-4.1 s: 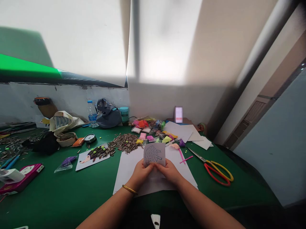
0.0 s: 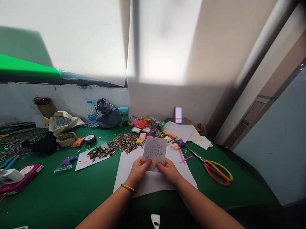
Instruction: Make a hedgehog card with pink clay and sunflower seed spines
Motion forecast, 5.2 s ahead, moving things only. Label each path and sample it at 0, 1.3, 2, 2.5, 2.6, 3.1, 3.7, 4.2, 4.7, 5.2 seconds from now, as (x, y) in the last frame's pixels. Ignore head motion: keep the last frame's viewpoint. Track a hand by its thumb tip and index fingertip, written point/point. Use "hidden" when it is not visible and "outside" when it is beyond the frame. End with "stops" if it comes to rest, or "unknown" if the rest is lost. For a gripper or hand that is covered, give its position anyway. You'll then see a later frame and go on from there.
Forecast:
left hand: (153, 159)/(153, 158) (153, 159)/(152, 161) (154, 159)/(152, 168) (153, 159)/(154, 161) (154, 160)/(154, 158) (153, 159)/(152, 156) (149, 157)/(150, 155) (154, 160)/(154, 157) (143, 153)/(147, 153) (150, 159)/(145, 151)
right hand: (155, 162)/(152, 157) (158, 160)/(156, 156) (158, 159)/(156, 158) (157, 161)/(156, 160) (157, 161)/(155, 161) (155, 163)/(155, 164) (153, 167)/(153, 170) (154, 164)/(154, 168) (156, 165)/(156, 172) (155, 169)/(149, 167)

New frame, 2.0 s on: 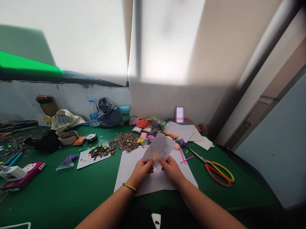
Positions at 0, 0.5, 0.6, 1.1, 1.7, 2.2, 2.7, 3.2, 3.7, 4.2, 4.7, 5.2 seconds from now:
hedgehog drawing card with peach clay: (159, 150) (158, 151) (158, 152) (157, 153) (157, 155) (158, 154) (159, 154) (154, 158) (158, 152) (159, 152) (156, 155) (154, 156)
left hand: (155, 159)/(153, 167) (155, 158)/(155, 160) (155, 159)/(155, 158) (154, 159)/(153, 156) (150, 157)/(152, 154) (155, 159)/(155, 157) (145, 152)/(149, 153) (151, 159)/(146, 151) (153, 160)/(151, 152) (154, 161)/(152, 152) (152, 158)/(153, 154) (152, 158)/(152, 154)
right hand: (160, 158)/(157, 158) (159, 160)/(157, 160) (158, 161)/(156, 161) (157, 163)/(156, 163) (154, 167)/(154, 169) (156, 164)/(155, 168) (157, 165)/(157, 171) (156, 169)/(150, 167) (157, 163)/(158, 168) (157, 163)/(160, 172) (160, 158)/(161, 169) (162, 157)/(160, 158)

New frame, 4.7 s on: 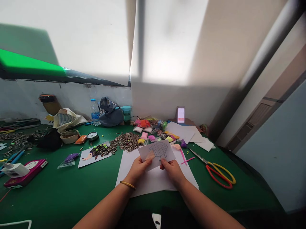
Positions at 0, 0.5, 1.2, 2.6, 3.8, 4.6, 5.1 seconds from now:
hedgehog drawing card with peach clay: (157, 155) (155, 156) (154, 159) (156, 162) (157, 158) (158, 161) (158, 161)
pink clay sculpting knife: (184, 157) (184, 157) (184, 157) (167, 167) (168, 156) (162, 166) (162, 169)
left hand: (153, 158)/(153, 154) (153, 157)/(153, 154) (139, 150)/(137, 147) (152, 177)/(152, 168) (147, 168)/(149, 171) (150, 171)/(152, 173) (151, 171)/(152, 174)
right hand: (161, 158)/(161, 169) (163, 157)/(161, 158) (164, 160)/(166, 149) (173, 167)/(167, 167) (169, 157)/(167, 156) (165, 163)/(162, 165) (162, 168)/(160, 171)

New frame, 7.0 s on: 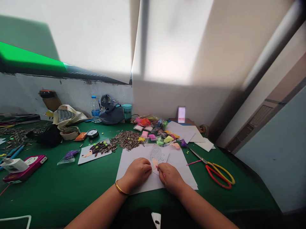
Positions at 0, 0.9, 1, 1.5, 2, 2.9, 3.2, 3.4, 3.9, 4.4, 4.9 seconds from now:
hedgehog drawing card with peach clay: (158, 158) (158, 159) (158, 159) (158, 159) (158, 159) (157, 160) (159, 159) (159, 159) (158, 160) (162, 164) (162, 164)
pink clay sculpting knife: (158, 168) (158, 168) (158, 168) (158, 168) (169, 164) (175, 161) (177, 160) stops
small bag of magenta clay: hidden hidden hidden hidden hidden hidden hidden hidden (172, 136) (160, 154) (158, 159)
left hand: (150, 169)/(152, 173) (150, 170)/(152, 173) (151, 170)/(151, 173) (151, 170)/(152, 173) (150, 170)/(151, 173) (153, 172)/(151, 161) (153, 169)/(151, 160) (152, 168)/(150, 161) (151, 167)/(150, 161) (155, 154)/(154, 150) (154, 156)/(151, 156)
right hand: (161, 170)/(158, 173) (162, 171)/(159, 174) (162, 171)/(159, 174) (161, 170)/(159, 173) (168, 162)/(165, 163) (169, 165)/(165, 164) (171, 156)/(170, 157) (181, 143)/(180, 139) (172, 137)/(173, 136) (163, 158)/(158, 149) (157, 161)/(155, 156)

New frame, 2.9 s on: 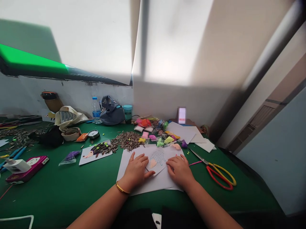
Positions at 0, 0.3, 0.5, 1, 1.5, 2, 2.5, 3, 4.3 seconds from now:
hedgehog drawing card with peach clay: (157, 161) (159, 159) (159, 159) (158, 160) (162, 165) stops
small bag of magenta clay: hidden hidden hidden (172, 137) (161, 155) (159, 160) (161, 159) (160, 161) (174, 149)
left hand: (154, 172)/(151, 162) (153, 169)/(151, 161) (153, 168)/(151, 161) (151, 167)/(151, 161) (155, 154)/(155, 151) (154, 157)/(152, 157) (157, 160)/(158, 159) (158, 161)/(158, 162) (153, 158)/(152, 160)
right hand: (169, 165)/(166, 165) (172, 156)/(170, 158) (181, 144)/(181, 140) (173, 137)/(174, 136) (163, 159)/(158, 150) (158, 162)/(156, 156) (159, 160)/(157, 154) (159, 162)/(156, 156) (175, 150)/(173, 143)

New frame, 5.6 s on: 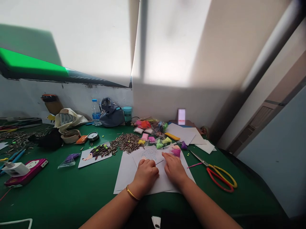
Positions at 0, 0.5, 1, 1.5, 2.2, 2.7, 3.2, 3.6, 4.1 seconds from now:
tiny piece of magenta clay: hidden (157, 173) (156, 174) (156, 174) (156, 175) (159, 177) (161, 180) stops
left hand: (157, 173)/(157, 175) (149, 175)/(152, 167) (143, 172)/(142, 156) (143, 172)/(141, 156) (143, 172)/(141, 156) (142, 169)/(142, 156) (155, 186)/(156, 189) stops
right hand: (168, 164)/(161, 154) (166, 178)/(157, 174) (163, 180)/(155, 176) (164, 177)/(157, 173) (164, 178)/(157, 175) (165, 177)/(159, 175) (167, 182)/(160, 180) (167, 181)/(160, 179) (168, 179)/(160, 176)

